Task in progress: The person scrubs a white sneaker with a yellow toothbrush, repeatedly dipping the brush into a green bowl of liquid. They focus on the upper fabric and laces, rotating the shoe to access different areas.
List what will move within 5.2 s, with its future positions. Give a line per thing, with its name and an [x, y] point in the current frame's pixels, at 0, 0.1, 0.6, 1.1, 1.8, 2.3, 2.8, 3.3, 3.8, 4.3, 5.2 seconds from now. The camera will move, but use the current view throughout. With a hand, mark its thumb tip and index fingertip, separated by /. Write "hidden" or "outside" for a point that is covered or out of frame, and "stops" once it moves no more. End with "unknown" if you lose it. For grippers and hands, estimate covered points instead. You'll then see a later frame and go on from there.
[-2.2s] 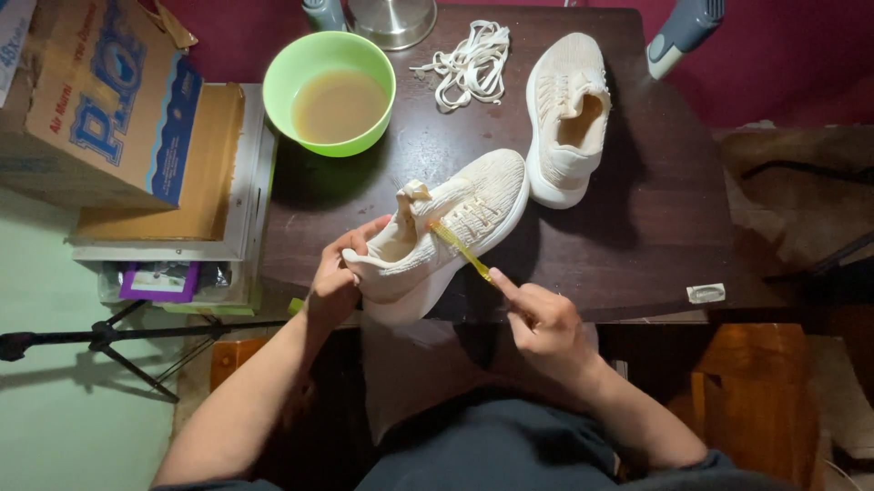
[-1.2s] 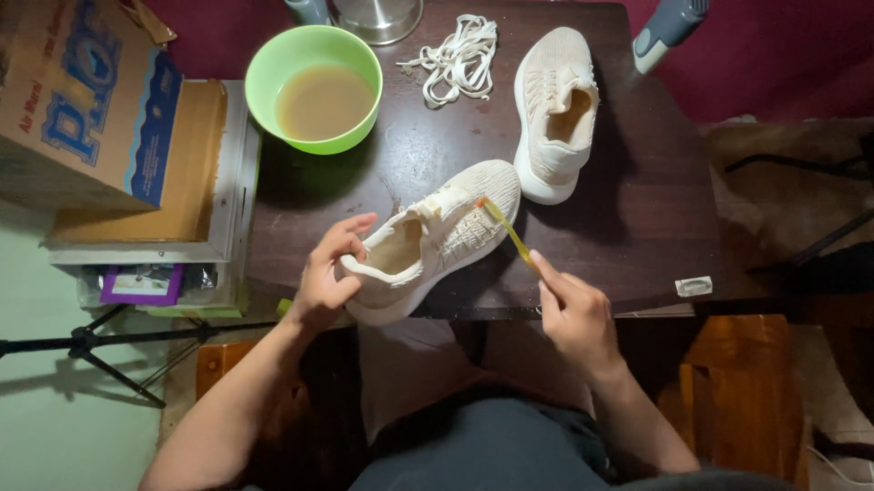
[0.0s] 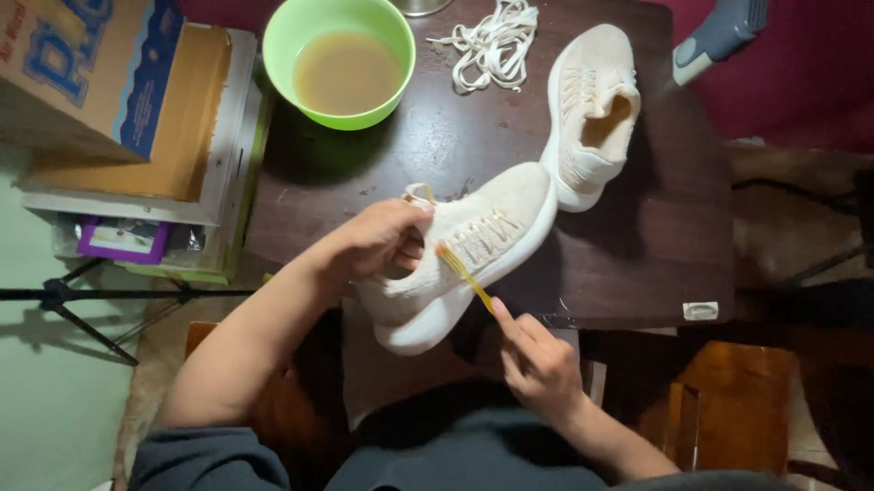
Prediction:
yellow toothbrush: [472, 282] [485, 296] [495, 301] [499, 300] [483, 283] [473, 265] [474, 267] [492, 263] [479, 254] [485, 261] [519, 279]
left hand: [434, 209]/[429, 225] [445, 216]/[444, 235] [439, 216]/[429, 235] [435, 215]/[415, 229] [436, 216]/[431, 233] [434, 217]/[417, 234] [430, 214]/[406, 229] [433, 219]/[432, 235] [430, 213]/[429, 237] [432, 217]/[428, 242] [436, 219]/[434, 236]
right hand: [514, 337]/[497, 302] [528, 360]/[512, 323] [548, 370]/[524, 327] [552, 378]/[527, 326] [542, 356]/[505, 303] [536, 336]/[497, 283] [526, 325]/[498, 287] [526, 319]/[511, 282] [510, 313]/[496, 275] [522, 318]/[503, 281] [561, 346]/[540, 303]

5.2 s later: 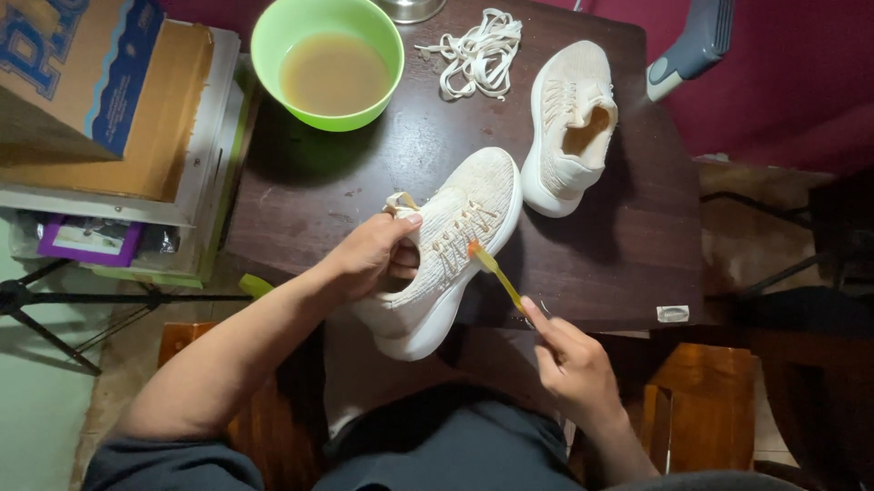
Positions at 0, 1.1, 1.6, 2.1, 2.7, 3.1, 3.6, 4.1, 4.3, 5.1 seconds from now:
white knit sneaker: [444, 252] [448, 256] [505, 236] [460, 225] [422, 245] [433, 246] [436, 245] [438, 247] [441, 242] [434, 248]
yellow toothbrush: [503, 280] [496, 257] [509, 235] [522, 215] [472, 237] [503, 223] [515, 205] [524, 217] [516, 238] [499, 236]
left hand: [420, 222]/[418, 238] [440, 229]/[431, 237] [523, 233]/[520, 224] [463, 217]/[474, 209] [413, 251]/[434, 236] [421, 258]/[447, 231] [425, 257]/[414, 264] [428, 258]/[436, 261] [426, 261]/[431, 263] [420, 263]/[445, 247]
right hand: [544, 345]/[524, 302] [522, 325]/[510, 272] unknown

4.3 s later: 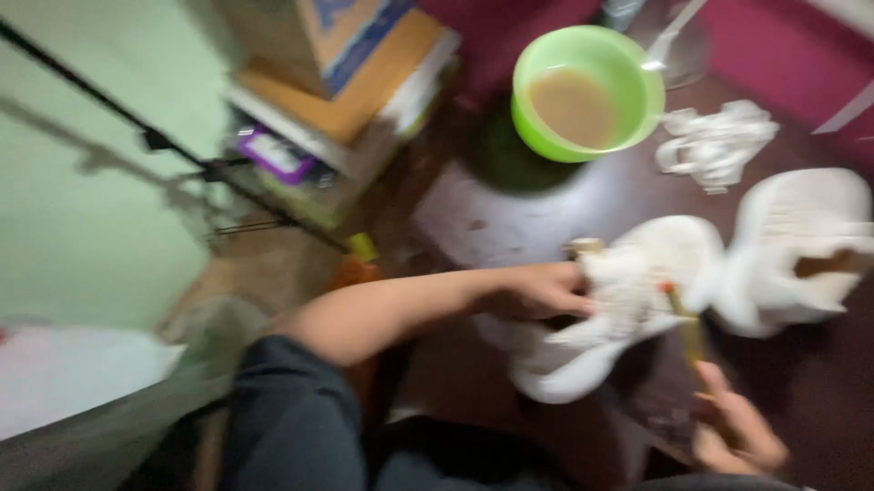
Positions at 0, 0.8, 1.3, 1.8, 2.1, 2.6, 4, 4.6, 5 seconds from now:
white knit sneaker: [619, 303] [611, 305] [614, 307] [616, 308] [645, 294] [614, 309] [611, 307] [603, 302] [603, 301]
yellow toothbrush: [690, 334] [673, 324] [684, 313] [745, 333] [733, 337] [712, 344] [690, 310] [679, 348] [671, 338]
left hand: [598, 313]/[593, 316] [593, 313]/[619, 309] [605, 312]/[604, 315] [600, 317]/[605, 322] [628, 307]/[639, 304] [585, 325]/[602, 319] [581, 326]/[594, 306] [574, 331]/[576, 315] [569, 329]/[561, 318]
right hand: [701, 411]/[707, 366] [710, 410]/[706, 358] [716, 384]/[709, 340] [749, 404]/[766, 366] [753, 395]/[770, 347] [731, 423]/[731, 370] [727, 423]/[710, 348] [718, 462]/[702, 387] [699, 453]/[688, 378]

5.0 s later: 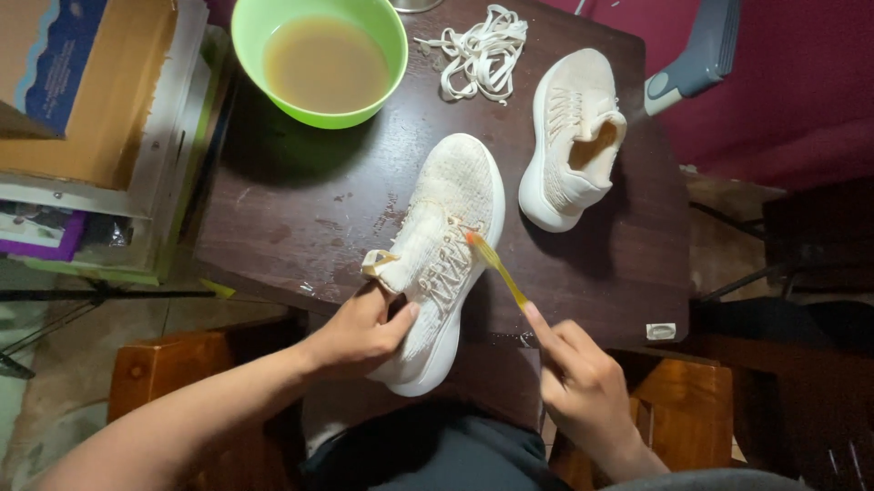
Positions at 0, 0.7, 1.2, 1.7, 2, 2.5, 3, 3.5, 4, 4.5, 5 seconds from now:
yellow toothbrush: [504, 274] [491, 265] [513, 294] [490, 260] [516, 244] [508, 225] [486, 261] [477, 281] [485, 270] [496, 260] [465, 304]
left hand: [416, 308]/[411, 295] [423, 325]/[428, 277] [423, 324]/[433, 287] [421, 325]/[427, 286] [416, 311]/[419, 276] [427, 307]/[407, 307] [431, 301]/[405, 303] [415, 289]/[420, 259] [426, 295]/[419, 288] [418, 306]/[424, 281] [418, 287]/[422, 267]
right hand: [559, 367]/[526, 308] [542, 360]/[514, 296] [563, 377]/[538, 332] [541, 347]/[515, 298] [561, 338]/[534, 288] [541, 298]/[518, 270] [544, 328]/[513, 287] [527, 339]/[503, 306] [548, 322]/[522, 287] [556, 307]/[527, 277] [523, 343]/[505, 304]

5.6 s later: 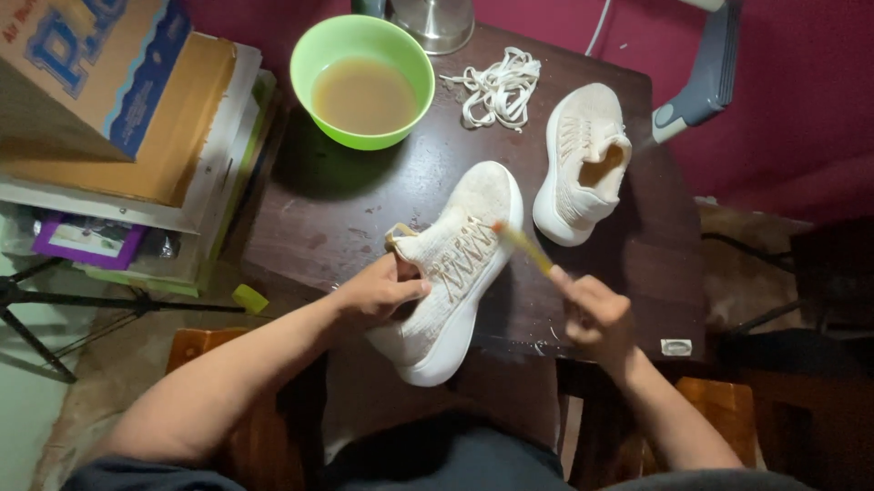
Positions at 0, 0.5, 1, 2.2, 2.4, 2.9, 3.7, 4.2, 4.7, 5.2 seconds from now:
white knit sneaker: [453, 273] [463, 274] [462, 272] [463, 273] [464, 270] [465, 269] [466, 271] [471, 277] [476, 280] [428, 258]
yellow toothbrush: [530, 251] [516, 264] [528, 247] [493, 299] [503, 280] [506, 279] [541, 244] [536, 296] [538, 295] [533, 284]
left hand: [445, 281]/[449, 270] [436, 303]/[450, 280] [436, 302]/[448, 276] [444, 302]/[442, 284] [447, 310]/[451, 279] [448, 326]/[450, 289] [448, 329]/[457, 279] [443, 332]/[460, 291] [443, 328]/[466, 284] [462, 341]/[434, 337]
right hand: [560, 316]/[543, 284] [555, 308]/[533, 289] [562, 317]/[541, 285] [544, 324]/[525, 298] [557, 327]/[541, 297] [569, 331]/[542, 293] [588, 327]/[561, 289] [579, 366]/[560, 331] [583, 361]/[565, 319] [563, 358]/[551, 317]

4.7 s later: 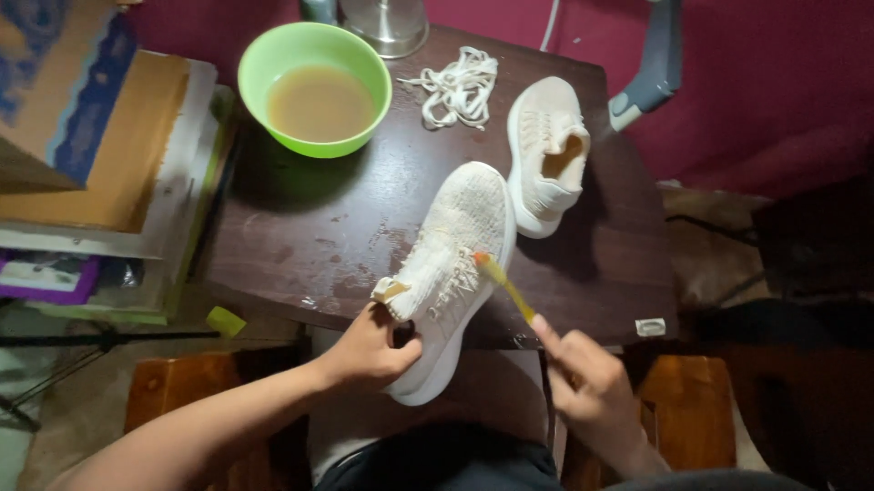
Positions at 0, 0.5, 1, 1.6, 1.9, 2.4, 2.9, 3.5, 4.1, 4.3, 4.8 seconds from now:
white knit sneaker: [448, 281] [397, 264] [379, 290] [432, 296] [403, 332] [386, 342] [346, 338] [369, 340] [349, 337] [338, 331] [335, 335]
yellow toothbrush: [511, 291] [505, 279] [469, 279] [615, 239] [534, 265] [467, 324] [427, 149] [355, 97] [366, 94] [364, 90] [361, 84]
left hand: [418, 333]/[439, 286] [438, 343]/[411, 342] [422, 375]/[400, 375] [429, 401]/[408, 368] [379, 362]/[364, 371] [395, 367]/[353, 356] [316, 292]/[347, 264] [347, 296]/[360, 286] [329, 289]/[340, 279] stops
right hand: [562, 351]/[539, 311] [541, 350]/[525, 311] [521, 353]/[484, 313] [563, 304]/[590, 278] [503, 352]/[562, 262] [472, 426]/[487, 306] [466, 182]/[448, 170] [388, 109]/[391, 105] [405, 137]/[390, 112] [405, 130]/[388, 108] [401, 134]/[385, 107]

